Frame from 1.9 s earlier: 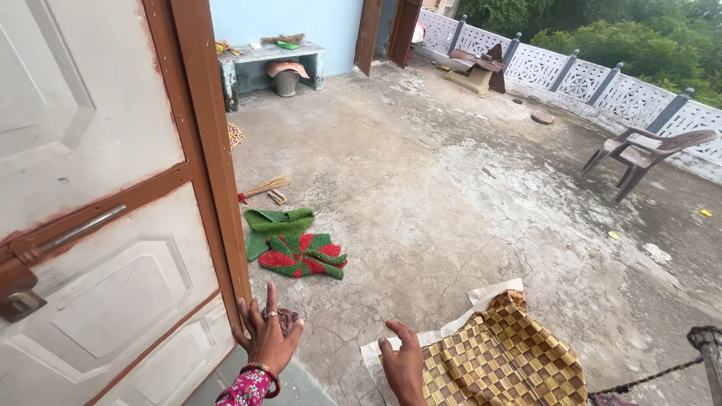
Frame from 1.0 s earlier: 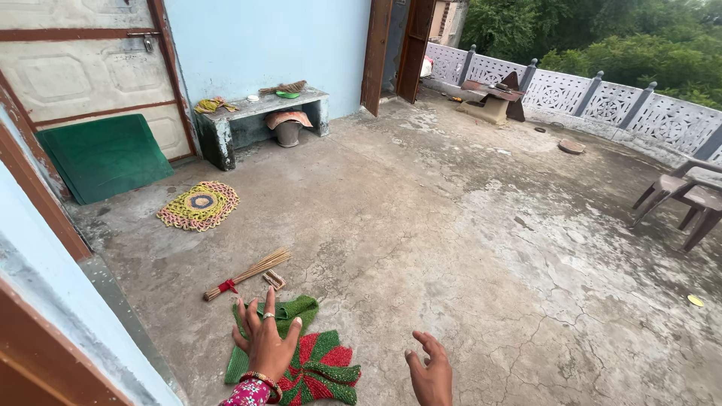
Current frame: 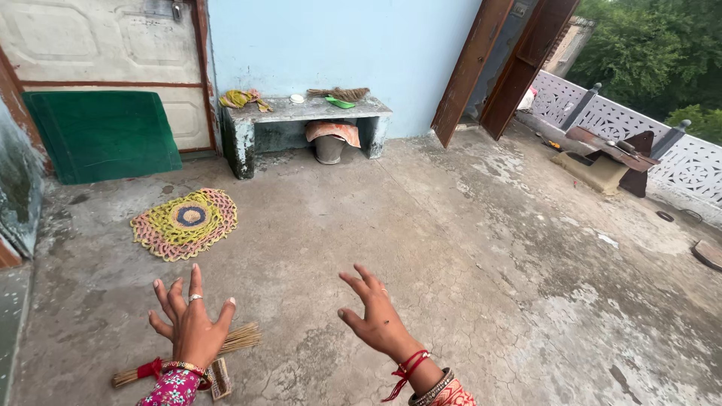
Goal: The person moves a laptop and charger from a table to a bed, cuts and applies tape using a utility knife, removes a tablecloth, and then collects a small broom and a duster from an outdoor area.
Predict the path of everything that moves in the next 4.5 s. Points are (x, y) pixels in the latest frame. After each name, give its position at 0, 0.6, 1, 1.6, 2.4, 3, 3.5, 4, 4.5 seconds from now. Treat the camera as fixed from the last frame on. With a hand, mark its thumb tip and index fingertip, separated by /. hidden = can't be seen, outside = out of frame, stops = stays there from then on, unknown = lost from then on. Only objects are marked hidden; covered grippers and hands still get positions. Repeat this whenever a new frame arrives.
small straw hand broom: (341, 94) (341, 94) (341, 94) (341, 94) (334, 94) (337, 87) (261, 63) (218, 127) (387, 156)
left hand: (236, 299)/(197, 263) (306, 146)/(290, 125) (269, 115)/(249, 105) (291, 72)/(280, 63) (273, 87)/(264, 77) (240, 102)/(225, 91) (224, 106)/(196, 89) (284, 137)/(273, 132) (368, 159)/(381, 163)
right hand: (341, 307)/(341, 269) (385, 143)/(388, 129) (328, 99)/(325, 89) (320, 81)/(320, 79) (304, 94)/(314, 101) (307, 87)/(308, 91) (242, 88)/(242, 89) (258, 151)/(258, 153) (363, 152)/(363, 159)

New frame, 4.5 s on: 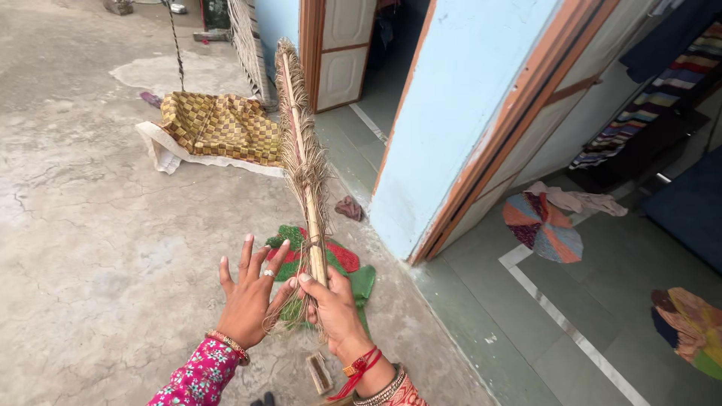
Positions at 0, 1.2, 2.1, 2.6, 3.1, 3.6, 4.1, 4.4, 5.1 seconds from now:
small straw hand broom: (305, 180) outside outside outside (543, 23) outside hidden hidden hidden
left hand: (293, 286)/(286, 246) (329, 49)/(329, 41) outside (468, 6)/(474, 9) (521, 40)/(517, 46) (508, 21)/(522, 17) (455, 16)/(474, 11) (409, 14)/(425, 6) (361, 58)/(379, 55)
right hand: (305, 282)/(304, 280) (312, 55)/(318, 46) outside (446, 9)/(457, 6) (477, 74)/(482, 76) (488, 19)/(499, 17) (436, 10)/(444, 9) outside (318, 44)/(313, 48)

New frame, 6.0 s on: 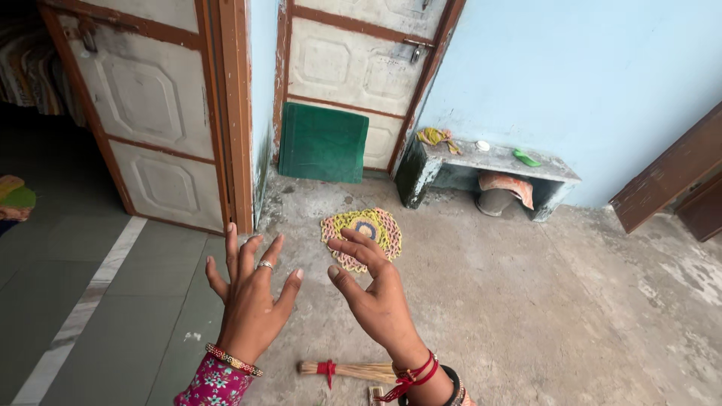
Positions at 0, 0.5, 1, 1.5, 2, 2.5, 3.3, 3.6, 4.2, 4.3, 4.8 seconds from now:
left hand: (299, 273)/(281, 237) (184, 135)/(148, 109) outside outside outside outside outside outside (21, 90)/(12, 73) (21, 78)/(11, 58) outside
right hand: (331, 273)/(329, 243) (278, 110)/(274, 91) (60, 56)/(44, 30) outside outside outside (46, 37)/(49, 33) (83, 63)/(86, 54) (130, 82)/(136, 86) (129, 84)/(134, 89) outside/(2, 1)

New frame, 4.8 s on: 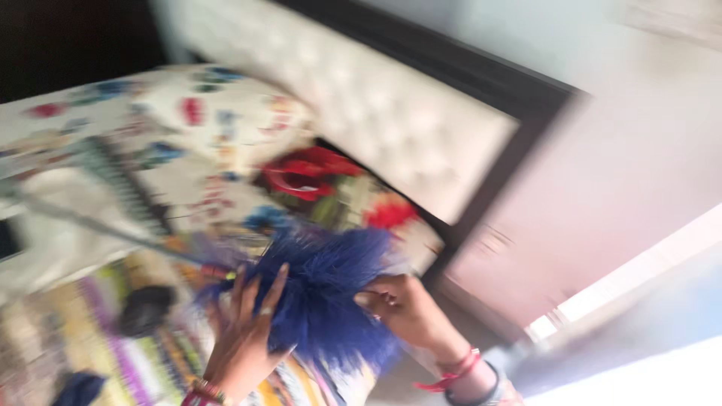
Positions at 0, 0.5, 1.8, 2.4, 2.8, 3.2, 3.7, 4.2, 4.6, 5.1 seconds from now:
blue long-handled duster: (310, 293) outside outside outside outside outside hidden hidden hidden hidden
left hand: (293, 349)/(284, 261) outside outside outside outside outside unknown
right hand: (358, 301)/(360, 301) outside outside outside outside outside unknown

